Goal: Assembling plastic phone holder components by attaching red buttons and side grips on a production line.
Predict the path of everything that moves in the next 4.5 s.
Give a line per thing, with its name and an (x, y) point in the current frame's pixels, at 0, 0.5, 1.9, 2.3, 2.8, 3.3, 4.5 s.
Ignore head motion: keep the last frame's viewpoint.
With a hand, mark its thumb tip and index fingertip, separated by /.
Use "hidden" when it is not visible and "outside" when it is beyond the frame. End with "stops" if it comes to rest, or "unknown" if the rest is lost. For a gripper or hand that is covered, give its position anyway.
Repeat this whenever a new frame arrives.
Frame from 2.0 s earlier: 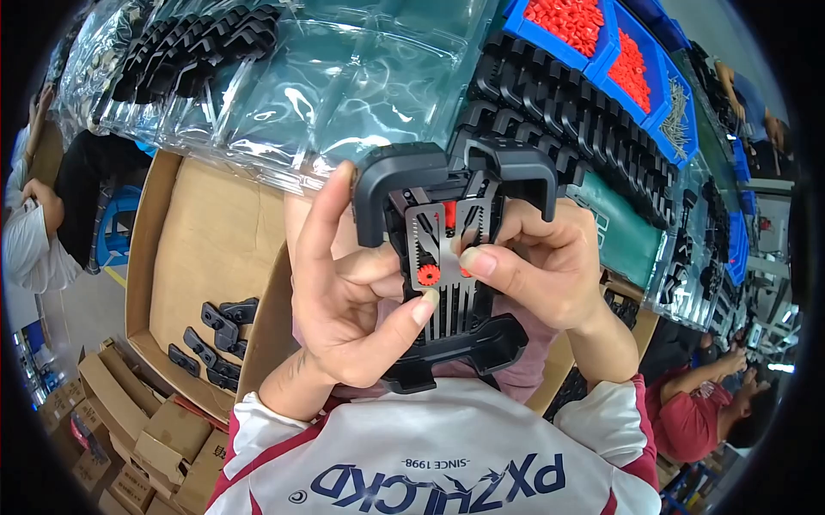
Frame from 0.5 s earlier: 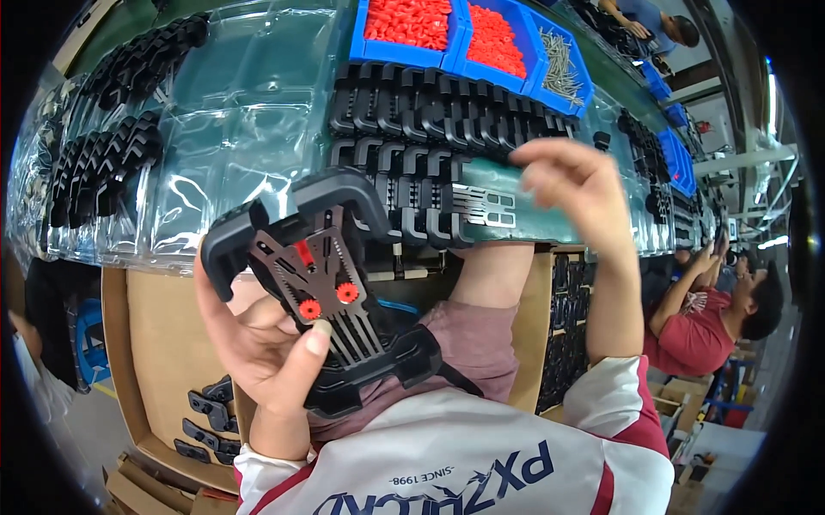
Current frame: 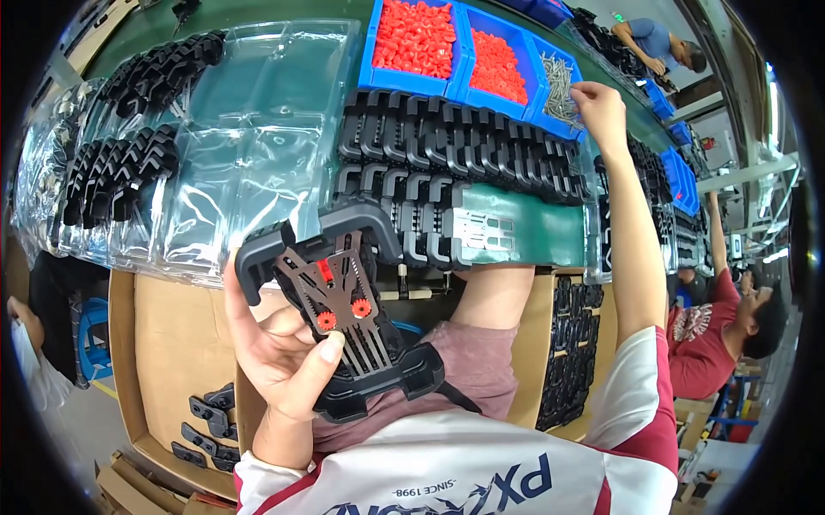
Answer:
black phone holder assembly with red gears: (340, 303) (327, 299) (296, 273) (308, 280) (301, 281) (296, 281) (304, 286)
small metal spring: hidden hidden (443, 220) (346, 320) (323, 312) (316, 318) (320, 322)
small metal spring: hidden hidden hidden (377, 322) (363, 314) (349, 306) (339, 309)
left hand: (332, 342)/(224, 258) (315, 342)/(229, 255) (296, 321)/(203, 242) (306, 319)/(208, 247) (310, 327)/(206, 253) (299, 319)/(199, 256) (299, 323)/(202, 252)
right hand: (576, 96)/(576, 93) (570, 94)/(571, 91) (449, 212)/(475, 112) (361, 325)/(336, 289) (350, 332)/(329, 321) (346, 343)/(320, 325) (350, 324)/(334, 300)

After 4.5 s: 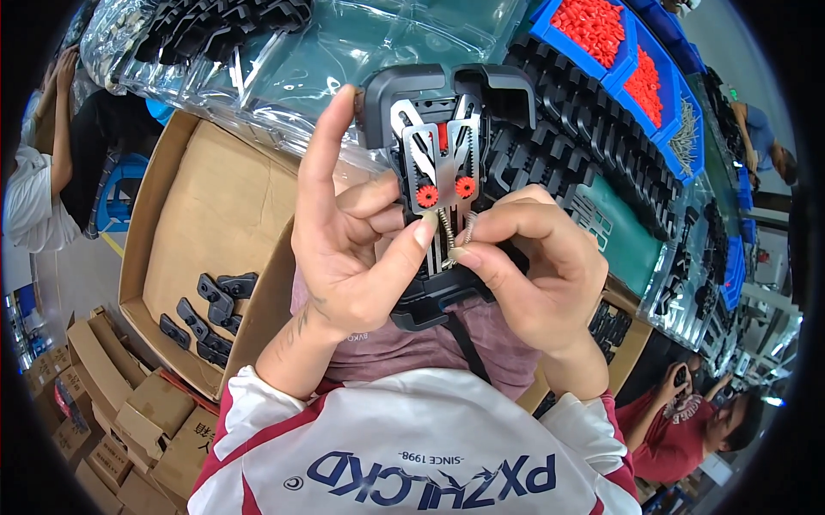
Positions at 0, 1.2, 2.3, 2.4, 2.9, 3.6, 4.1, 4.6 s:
black phone holder assembly with red gears: (446, 188) (436, 203) (418, 247) (415, 247) (416, 243) (428, 221) (480, 293) (475, 293)
small metal spring: (447, 234) (432, 255) (425, 298) (423, 298) (428, 283) (461, 237) hidden hidden
small metal spring: (469, 229) (444, 254) (439, 294) (437, 294) (443, 276) (468, 226) hidden hidden
black plastic cover plate: hidden hidden (622, 293) (624, 282) (618, 255) (588, 297) (558, 326) hidden
left hand: (416, 227)/(333, 103) (411, 239)/(382, 126) (392, 295)/(378, 199) (392, 292)/(375, 198) (409, 273)/(382, 197) (425, 260)/(418, 229) (455, 297)/(449, 232) (453, 313)/(464, 259)
right hand: (469, 251)/(474, 217) (593, 326)/(598, 324) (613, 321)/(619, 308) (616, 314)/(621, 301) (615, 288)/(628, 272) (504, 320)/(586, 231) (466, 285)/(523, 213) (474, 273)/(492, 204)

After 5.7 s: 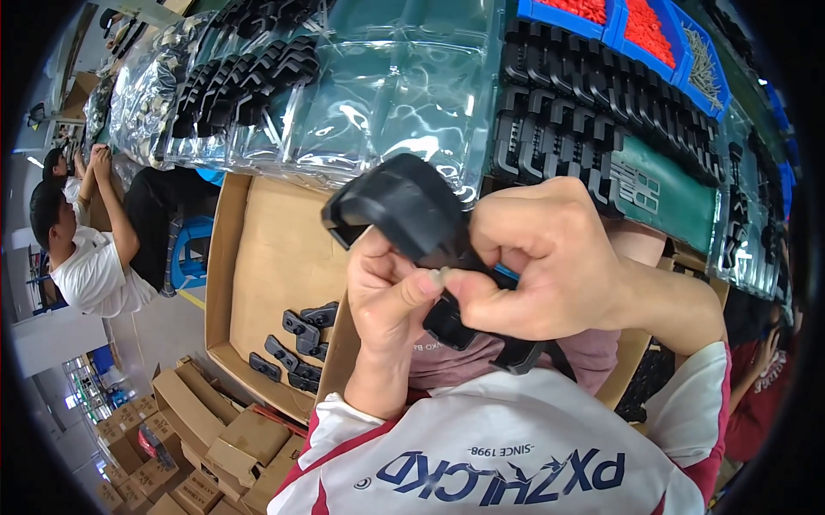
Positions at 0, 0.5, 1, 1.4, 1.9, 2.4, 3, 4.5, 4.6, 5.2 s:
black phone holder assembly with red gears: (436, 251) (476, 295) (464, 272) (375, 259) (375, 255) (341, 296) (269, 294) outside outside hidden
left hand: (432, 288)/(418, 220) (499, 309)/(455, 262) (482, 285)/(448, 246) (313, 247)/(334, 202) (367, 307)/(301, 167) (334, 342)/(293, 200) (272, 299)/(185, 250) (368, 269)/(384, 238) (356, 268)/(369, 242) (294, 311)/(281, 297)
right hand: (473, 281)/(501, 271) (459, 324)/(479, 270) (440, 311)/(462, 249) (466, 308)/(469, 266) (453, 326)/(453, 302) (363, 311)/(350, 175) (374, 413)/(399, 227) unknown

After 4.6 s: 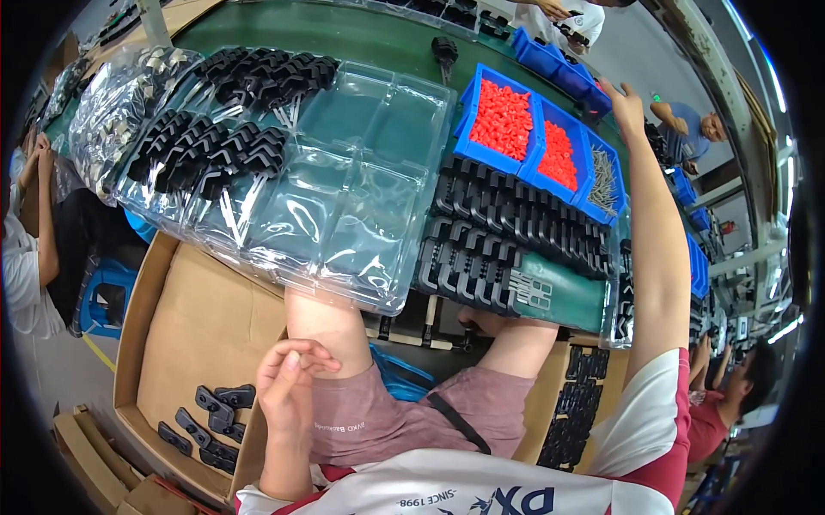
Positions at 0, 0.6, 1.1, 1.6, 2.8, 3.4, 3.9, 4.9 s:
black plastic base plate: (236, 397) (237, 398) (238, 399) (227, 370) (442, 352) (449, 342) (452, 354) (430, 355)
red plastic button: hidden hidden hidden (558, 179) (450, 345) (447, 326) (458, 334) (437, 334)
black corner grip with toothed metal arm: hidden hidden hidden hidden hidden hidden (642, 324) (472, 326)
left hand: (294, 356)/(306, 335) (223, 390)/(209, 375) (242, 401)/(234, 397) (223, 378)/(222, 370) (435, 384)/(450, 340) (444, 358)/(447, 324) (447, 365)/(447, 323) (410, 356)/(425, 327)
right hand: (599, 79)/(615, 84) (512, 87)/(516, 87) (564, 77)/(554, 71) (564, 173)/(536, 164) (449, 354)/(453, 325) (627, 325)/(628, 311) (640, 322)/(642, 312) (495, 326)/(479, 300)

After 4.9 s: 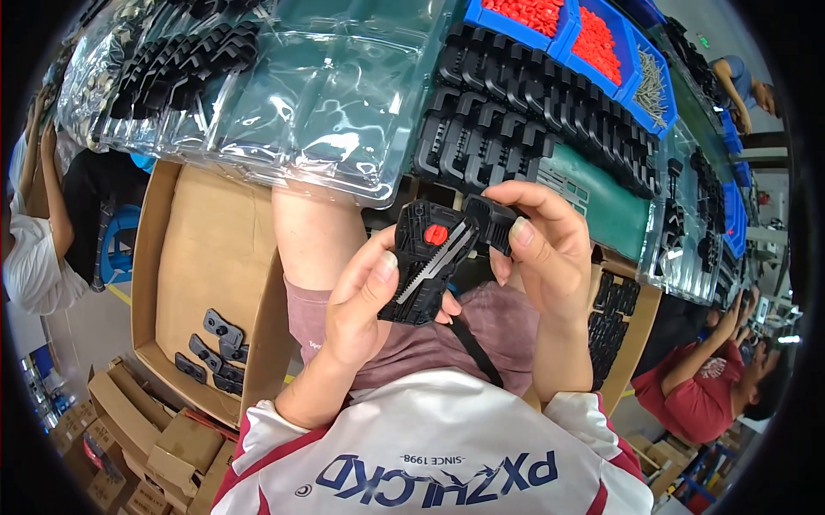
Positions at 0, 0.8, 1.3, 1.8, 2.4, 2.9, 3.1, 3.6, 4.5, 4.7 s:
black plastic base plate: (424, 261) (388, 262) (155, 112) (367, 307) (408, 304) (405, 301) (404, 301) (419, 330) (408, 286) (405, 287)
red plastic button: (436, 234) (403, 238) (142, 88) (389, 306) (439, 289) (439, 276) (439, 274) (428, 265) (411, 251) (405, 252)
black corner grip with toothed metal arm: (482, 225) (448, 232) (154, 59) (472, 323) (490, 305) (492, 291) (491, 290) (475, 270) (449, 238) (443, 236)
black corner grip with toothed metal arm: hidden hidden hidden (434, 259) (434, 234) (426, 233) (425, 233) (431, 279) (375, 226) (369, 228)
wide black grip with slotted metal plate: (541, 174) (541, 174) (541, 174) (541, 174) (541, 174) (541, 174) (541, 174) (541, 174) (535, 315) (540, 343)
left hand: (396, 261)/(423, 225) (385, 264)/(377, 245) (144, 103)/(152, 97) (372, 334)/(385, 264) (403, 322)/(416, 293) (408, 312)/(414, 289) (411, 311)/(415, 290) (425, 314)/(434, 303) (403, 266)/(397, 262) (395, 269)/(381, 268)
right hand: (512, 228)/(494, 192) (480, 253)/(461, 177) (466, 271)/(440, 204) (438, 288)/(454, 240) (470, 216)/(461, 191) (437, 251)/(454, 207) (436, 256)/(452, 210) (447, 293)/(446, 251) (506, 344)/(532, 319) (502, 363)/(527, 332)

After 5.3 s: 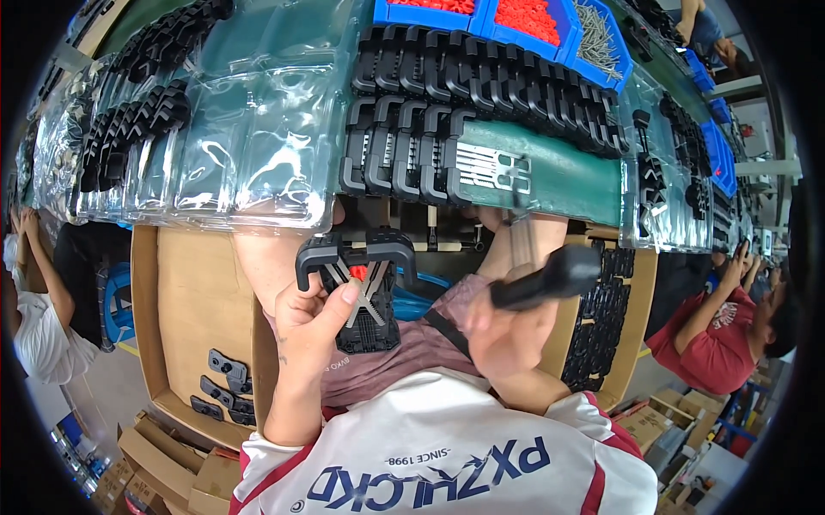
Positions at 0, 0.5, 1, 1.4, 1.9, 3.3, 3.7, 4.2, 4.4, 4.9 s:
black plastic base plate: (363, 306) (361, 302) (374, 284) (378, 282) (376, 282) (369, 284) (385, 298) (369, 319) (359, 293) (325, 203)
red plastic button: (358, 272) (359, 272) (378, 257) (381, 256) (380, 256) (370, 258) (388, 272) (361, 288) (348, 256) (294, 157)
black corner grip with toothed metal arm: (392, 250) (388, 255) (404, 243) (409, 243) (409, 242) (396, 243) (419, 260) (397, 266) (393, 228) (312, 93)
black corner grip with toothed metal arm: (317, 255) (330, 258) (353, 242) (356, 239) (358, 241) (346, 245) (362, 259) (326, 274) (305, 247) (237, 148)
wide black grip with slotted metal plate: (541, 277) (523, 244) (491, 258) (486, 254) (477, 255) (483, 261) (566, 281) (535, 250) (574, 248) (363, 302)
left hand: (351, 289)/(333, 297) (351, 287)/(338, 297) (370, 271)/(371, 267) (374, 268)/(376, 264) (374, 269)/(377, 264) (369, 267)/(371, 262) (378, 285)/(381, 279) (356, 306)/(357, 293) (335, 277)/(333, 261) (292, 191)/(310, 210)
right hand: (520, 325)/(532, 275) (530, 237)/(520, 231) (517, 243)/(506, 241) (507, 247)/(499, 242) (500, 245)/(491, 239) (500, 257)/(489, 257) (560, 270)/(573, 268) (505, 236)/(542, 221) (615, 259)/(601, 217) (376, 322)/(362, 327)

